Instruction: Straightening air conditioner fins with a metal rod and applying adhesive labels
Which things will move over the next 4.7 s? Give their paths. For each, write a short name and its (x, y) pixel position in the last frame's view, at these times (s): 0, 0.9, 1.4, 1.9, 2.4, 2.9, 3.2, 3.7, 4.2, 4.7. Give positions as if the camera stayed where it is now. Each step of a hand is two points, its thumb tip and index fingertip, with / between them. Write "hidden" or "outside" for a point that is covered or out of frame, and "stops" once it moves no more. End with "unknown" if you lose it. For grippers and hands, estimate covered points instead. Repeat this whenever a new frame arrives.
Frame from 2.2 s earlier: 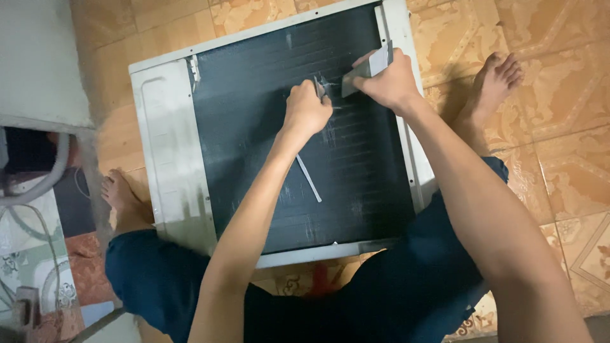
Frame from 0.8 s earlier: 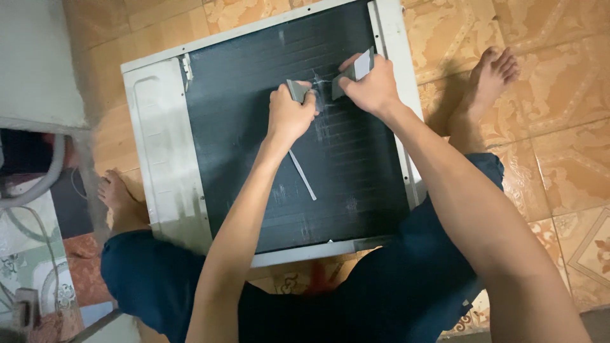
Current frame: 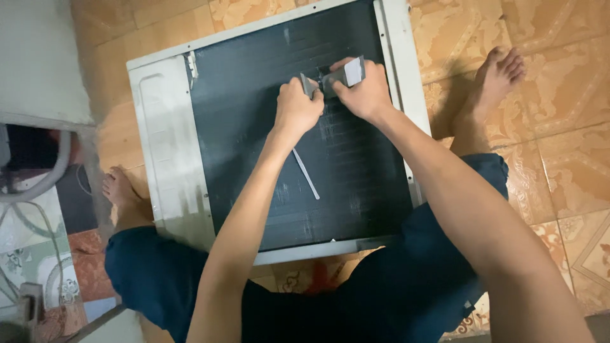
plain gray metal scraper blade: (308, 86) (312, 85) (315, 87) (314, 88) (318, 83) (318, 93) (321, 101) (331, 115) (343, 175) (349, 226)
metal scraper blade with white label: (345, 76) (329, 77) (336, 82) (346, 81) (345, 68) (344, 74) (344, 76) (349, 76) (354, 72) (356, 70)
left hand: (315, 94)/(315, 92) (317, 97)/(316, 101) (319, 96)/(315, 96) (321, 95)/(318, 94) (322, 99)/(316, 95) (321, 105)/(321, 107) (326, 112)/(322, 112) (333, 128)/(331, 134) (339, 179)/(336, 178) (349, 223)/(348, 223)
right hand: (338, 84)/(335, 72) (329, 88)/(331, 83) (334, 92)/(338, 91) (328, 96)/(330, 88) (342, 80)/(334, 70) (336, 86)/(335, 78) (338, 88)/(337, 79) (342, 81)/(342, 75) (345, 79)/(345, 74) (347, 77)/(344, 70)

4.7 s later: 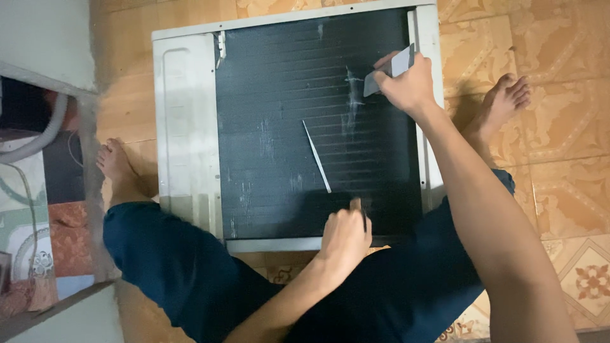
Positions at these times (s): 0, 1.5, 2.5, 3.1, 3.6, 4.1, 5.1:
plain gray metal scraper blade: (365, 221) (223, 146) (226, 154) (223, 159) (239, 153) (241, 156) (174, 161)
metal scraper blade with white label: (390, 70) (307, 135) (285, 154) (282, 155) (317, 157) stops
long thin metal tweezers: (316, 157) (316, 157) (316, 157) (316, 157) (316, 157) (313, 152) (298, 117)
left hand: (365, 217)/(364, 218) (266, 162)/(251, 135) (274, 168)/(263, 128) (274, 168)/(271, 131) (273, 166)/(268, 136) (274, 158)/(270, 136) (278, 152)/(282, 148)
right hand: (380, 75)/(378, 69) (325, 160)/(304, 109) (299, 165)/(286, 144) (296, 168)/(283, 145) (326, 171)/(326, 147) (297, 133)/(311, 135) (300, 103)/(300, 110)

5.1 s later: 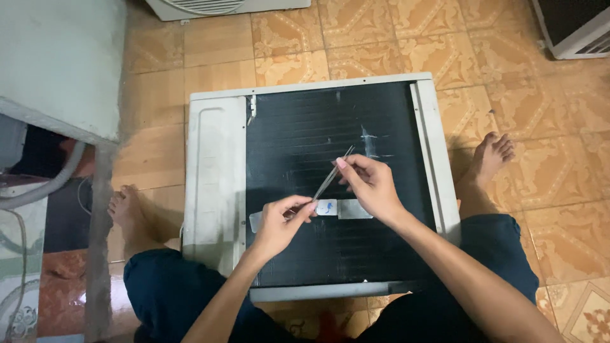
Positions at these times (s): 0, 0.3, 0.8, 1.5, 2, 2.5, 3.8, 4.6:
long thin metal tweezers: (332, 175) (325, 185) (322, 188) (322, 186) (306, 200) (306, 213) outside outside
left hand: (316, 207)/(317, 202) (320, 216)/(318, 213) (321, 222)/(321, 219) (322, 219)/(318, 214) (324, 211)/(325, 204) (322, 215)/(327, 210) (209, 193)/(304, 185) (307, 214)/(308, 194)
right hand: (340, 164)/(337, 170) (340, 172)/(335, 175) (341, 176)/(337, 174) (343, 175)/(339, 177) (325, 192)/(325, 188) (323, 198)/(325, 196) (343, 269)/(338, 284) (334, 262)/(326, 270)

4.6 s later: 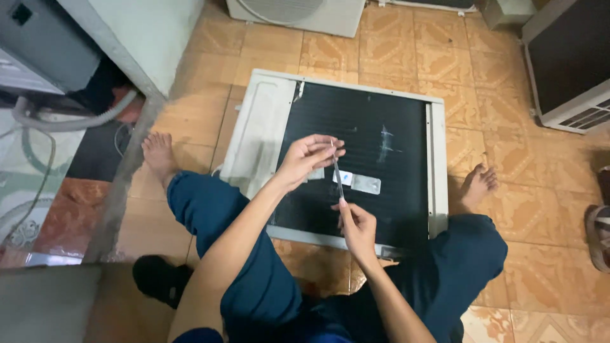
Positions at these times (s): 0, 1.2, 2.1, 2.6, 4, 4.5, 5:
long thin metal tweezers: (338, 176) (336, 179) (332, 173) (331, 174) (334, 176) (338, 177) (347, 164)
left hand: (333, 150)/(335, 139) (328, 155)/(324, 147) (321, 146)/(318, 142) (318, 144)/(315, 140) (318, 148)/(315, 146) (320, 151)/(319, 144) (337, 146)/(334, 137)

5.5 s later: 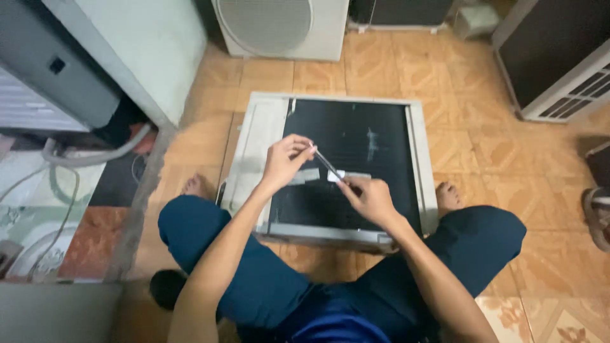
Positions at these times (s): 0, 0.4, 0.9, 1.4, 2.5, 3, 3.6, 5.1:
long thin metal tweezers: (328, 165) (329, 166) (331, 167) (333, 170) (336, 168) (338, 168) (335, 164) (340, 165)
left hand: (313, 150)/(311, 143) (313, 149)/(315, 144) (315, 154)/(316, 149) (318, 158)/(318, 155) (328, 157)/(330, 155) (330, 159)/(330, 156) (329, 157)/(327, 151) (331, 166)/(333, 145)
right hand: (342, 184)/(344, 180) (345, 185)/(345, 180) (343, 188)/(343, 185) (339, 184)/(339, 171) (341, 176)/(333, 175) (343, 176)/(335, 180) (338, 175)/(336, 171) (344, 175)/(345, 169)

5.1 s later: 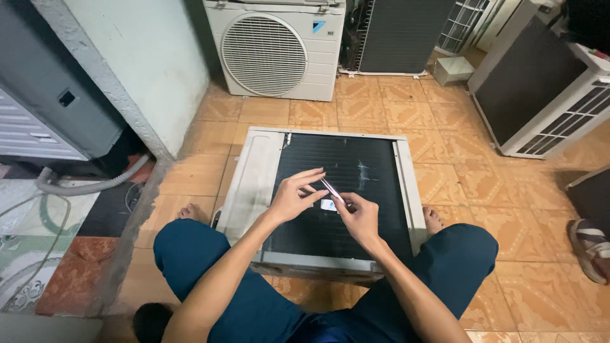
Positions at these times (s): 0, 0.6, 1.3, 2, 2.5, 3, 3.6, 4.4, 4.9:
long thin metal tweezers: (333, 191) (333, 191) (335, 201) (339, 201) (341, 201) (339, 202) (339, 201) (332, 201) (316, 181)
left hand: (323, 193)/(325, 173) (325, 196)/(326, 175) (332, 209)/(333, 182) (334, 223)/(337, 184) (335, 232)/(338, 184) (336, 236)/(339, 190) (339, 232)/(342, 183) (334, 215)/(334, 171) (302, 169)/(303, 156)
right hand: (336, 201)/(337, 196) (335, 200)/(337, 197) (338, 190)/(329, 199) (340, 192)/(333, 197) (340, 192)/(333, 193) (336, 194)/(332, 206) (336, 191)/(336, 210) (333, 195)/(327, 201) (329, 200)/(330, 196)

